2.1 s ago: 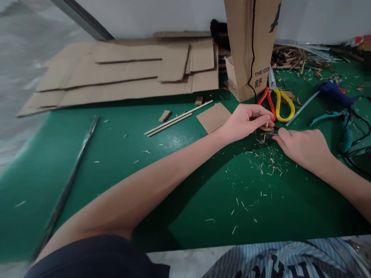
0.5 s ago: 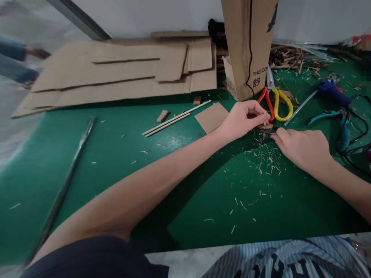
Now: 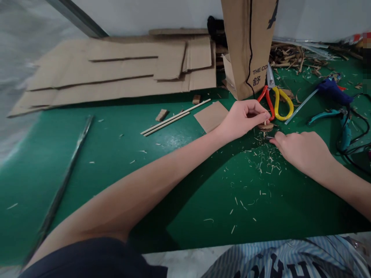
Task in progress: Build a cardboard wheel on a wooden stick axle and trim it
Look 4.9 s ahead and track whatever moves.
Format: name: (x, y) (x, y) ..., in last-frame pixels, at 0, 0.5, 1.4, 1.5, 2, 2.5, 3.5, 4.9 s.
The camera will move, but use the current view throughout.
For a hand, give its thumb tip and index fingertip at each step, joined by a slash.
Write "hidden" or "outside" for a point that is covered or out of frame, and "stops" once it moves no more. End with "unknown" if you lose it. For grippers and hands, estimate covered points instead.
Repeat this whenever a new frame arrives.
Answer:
small craft knife: (270, 138) (272, 135) (272, 141) (272, 140) (272, 132) (272, 134) (272, 131) (270, 138)
right hand: (274, 140)/(285, 144) (277, 138)/(289, 141) (276, 143)/(289, 146) (277, 142)/(290, 145) (277, 136)/(284, 136) (276, 138)/(282, 138) (277, 136)/(282, 135) (276, 141)/(281, 140)

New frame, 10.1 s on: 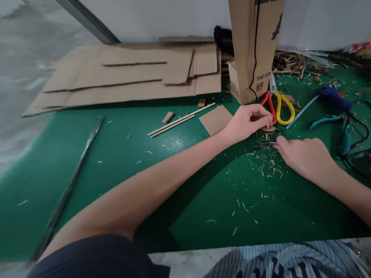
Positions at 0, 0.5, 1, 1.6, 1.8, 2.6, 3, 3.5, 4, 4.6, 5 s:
small craft knife: (273, 143) (272, 144) (273, 141) (273, 133) (272, 138) (274, 133) (274, 132) (273, 133) stops
right hand: (278, 146)/(286, 147) (275, 147)/(283, 148) (276, 145)/(280, 144) (286, 143)/(279, 139) (288, 144)/(280, 141) (287, 142)/(278, 133) (288, 142)/(279, 132) (287, 142)/(278, 133) stops

